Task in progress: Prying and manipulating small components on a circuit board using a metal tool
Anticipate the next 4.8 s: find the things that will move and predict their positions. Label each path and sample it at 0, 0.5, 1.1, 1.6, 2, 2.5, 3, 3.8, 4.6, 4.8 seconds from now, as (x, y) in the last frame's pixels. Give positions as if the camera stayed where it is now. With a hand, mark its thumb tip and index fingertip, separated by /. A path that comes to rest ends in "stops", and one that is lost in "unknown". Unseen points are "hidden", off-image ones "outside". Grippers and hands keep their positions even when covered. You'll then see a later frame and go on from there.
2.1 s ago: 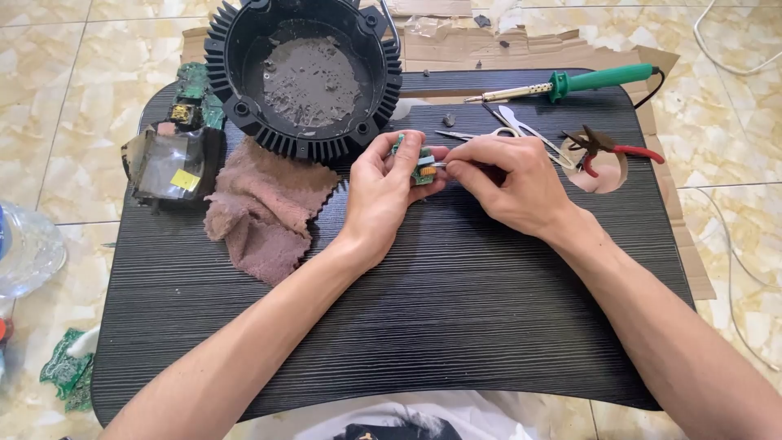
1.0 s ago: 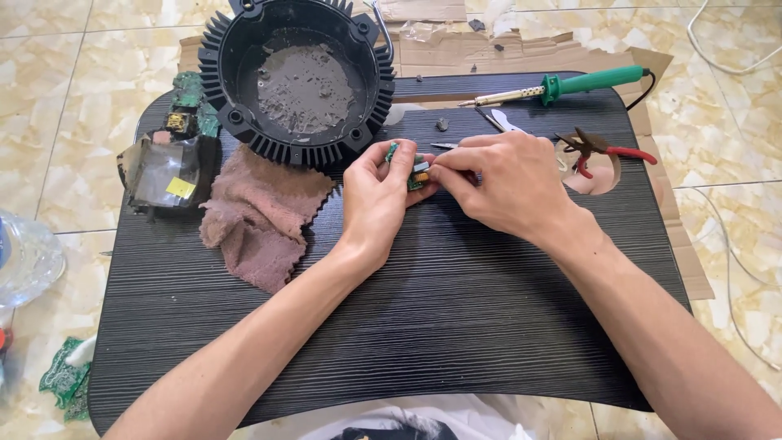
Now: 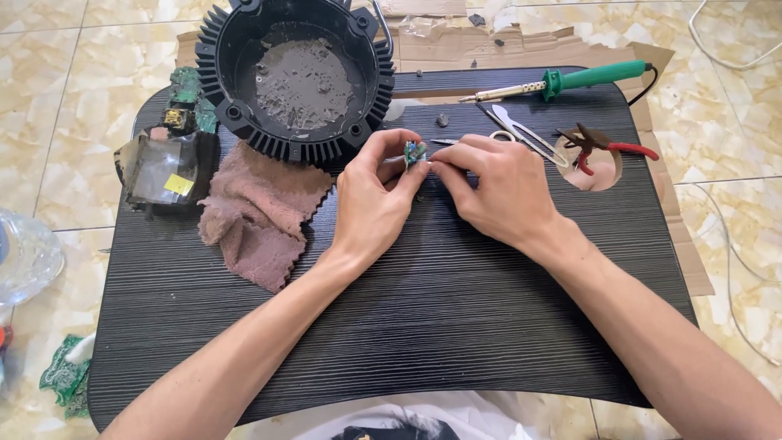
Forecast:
small green circuit board with copper coil: (414, 154) (414, 159) (416, 160) (414, 177) (410, 172) stops
metal tweezers: hidden hidden hidden (463, 167) (469, 157) (485, 147) (489, 145) (487, 143) (481, 151) (476, 162)
left hand: (425, 166)/(420, 139) (422, 169)/(420, 130) (417, 184)/(413, 132) (396, 187)/(415, 144) (420, 180)/(414, 161) (414, 181)/(417, 151) (416, 180)/(411, 156) (422, 181)/(404, 166) stops
right hand: (440, 164)/(434, 165) (445, 155)/(440, 154) (446, 154)/(438, 152) (450, 166)/(447, 151) (469, 145)/(443, 125) (468, 143)/(455, 133) (463, 150)/(457, 143) (457, 146)/(458, 139) (439, 156)/(446, 147) (440, 164)/(445, 158)

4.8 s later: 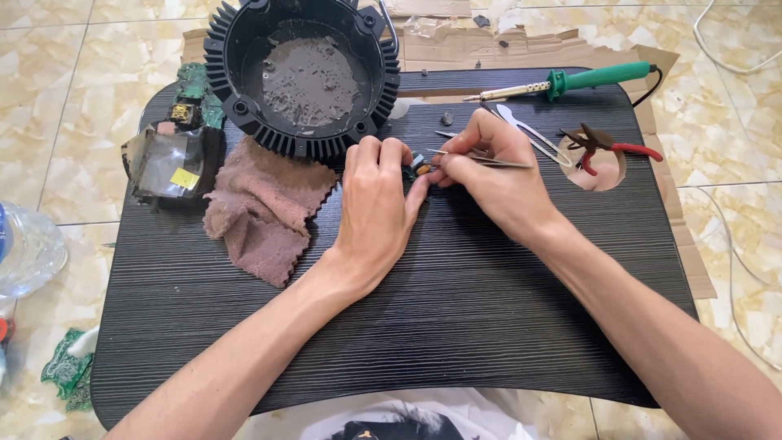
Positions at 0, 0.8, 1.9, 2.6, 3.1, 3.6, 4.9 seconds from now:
metal tweezers: (481, 159) (478, 174) (488, 160) (492, 146) (483, 157) (493, 149) (483, 161)
left hand: (427, 179)/(407, 163) (428, 178)/(406, 164) (425, 177)/(417, 159) (422, 178)/(416, 155) (426, 177)/(420, 146) (429, 181)/(419, 150) (428, 181)/(425, 154)
right hand: (446, 161)/(450, 155) (456, 165)/(457, 162) (455, 161)/(460, 154) (456, 150)/(463, 144) (444, 156)/(452, 151) (457, 148)/(469, 144) (444, 163)/(449, 156)

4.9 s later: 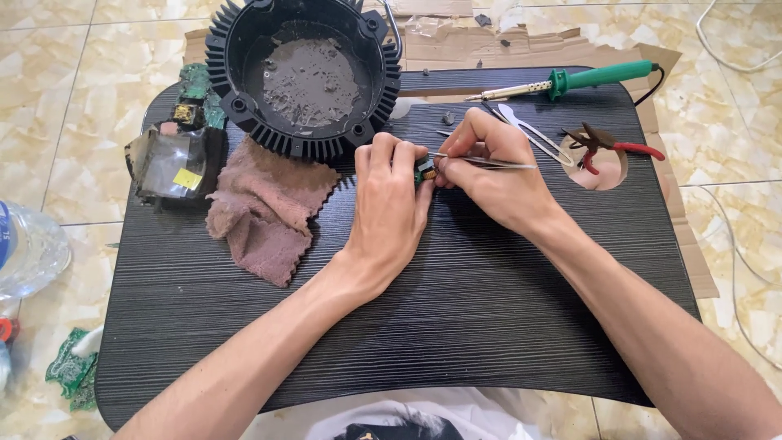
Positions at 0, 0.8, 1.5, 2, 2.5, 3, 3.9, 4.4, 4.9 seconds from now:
metal tweezers: (484, 161) (495, 148) (486, 163) (495, 146) (489, 149) (487, 164) (481, 159) (493, 150) (490, 155)
right hand: (445, 164)/(451, 157) (462, 148)/(478, 143) (443, 165)/(452, 158) (455, 154)/(468, 147) (450, 157)/(462, 150) (446, 163)/(462, 157) (441, 162)/(451, 156) (455, 150)/(470, 144) (453, 159)/(471, 154)

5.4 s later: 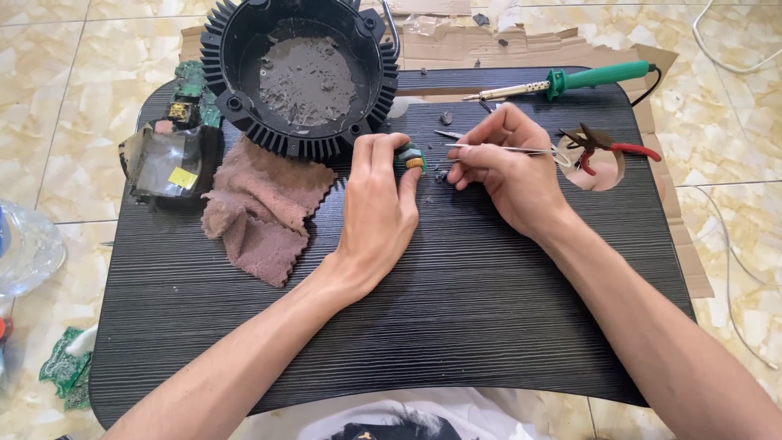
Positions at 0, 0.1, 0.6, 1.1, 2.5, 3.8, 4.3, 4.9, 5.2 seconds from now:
small green circuit board with copper coil: (409, 158) (412, 155) (405, 176) (430, 208) (391, 192) (397, 198) (401, 189) (428, 157) (426, 148)
metal tweezers: (499, 149) (501, 145) (468, 123) (483, 181) (465, 89) (475, 73) (498, 85) (504, 142) (502, 140)
left hand: (419, 168)/(410, 138) (418, 166)/(411, 134) (415, 190)/(399, 158) (434, 222)/(437, 188) (402, 192)/(392, 179) (412, 204)/(398, 187) (412, 199)/(401, 172) (435, 171)/(435, 138) (435, 162)/(431, 130)
right hand: (464, 149)/(473, 138) (476, 148)/(467, 134) (440, 144)/(415, 145) (468, 150)/(462, 139) (429, 120)/(402, 109) (458, 36)/(423, 56) (499, 42)/(440, 73) (460, 153)/(466, 133) (459, 146)/(465, 131)

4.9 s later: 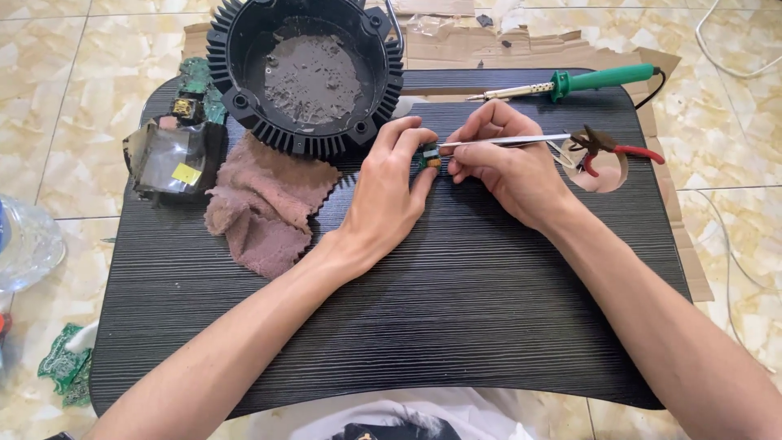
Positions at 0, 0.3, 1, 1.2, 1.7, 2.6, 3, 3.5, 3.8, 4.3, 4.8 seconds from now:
left hand: (434, 170)/(435, 136) (434, 161)/(431, 128) (434, 156)/(429, 127) (440, 148)/(420, 138) (451, 167)/(437, 143) (437, 162)/(447, 125) (437, 160)/(446, 125) (436, 159)/(444, 129) (441, 164)/(445, 130) (441, 161)/(433, 132) (440, 159)/(436, 130)
right hand: (460, 151)/(466, 132) (459, 145)/(464, 130) (471, 138)/(473, 130) (474, 127)/(473, 125) (476, 127)/(477, 123) (461, 134)/(467, 127) (465, 140)/(472, 130) stops

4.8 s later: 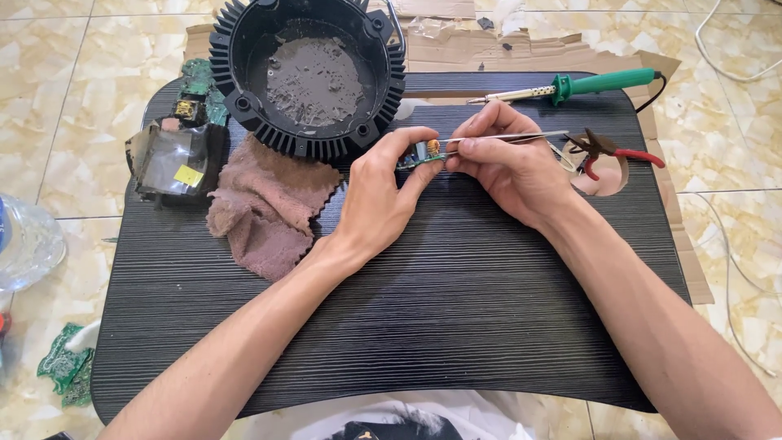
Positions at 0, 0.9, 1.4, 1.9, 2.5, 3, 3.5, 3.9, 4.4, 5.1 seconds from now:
metal tweezers: (503, 137) (499, 139) (500, 139) (495, 136) (491, 136) (487, 132) (494, 141) (496, 137) (488, 143) (484, 144)
left hand: (441, 162)/(437, 132) (442, 170)/(440, 148) (440, 168)/(435, 145) (440, 167)/(435, 147) (438, 163)/(432, 144) (444, 161)/(436, 143) (445, 170)/(437, 150) (444, 164)/(437, 145) (433, 166)/(429, 142) (423, 170)/(427, 139)

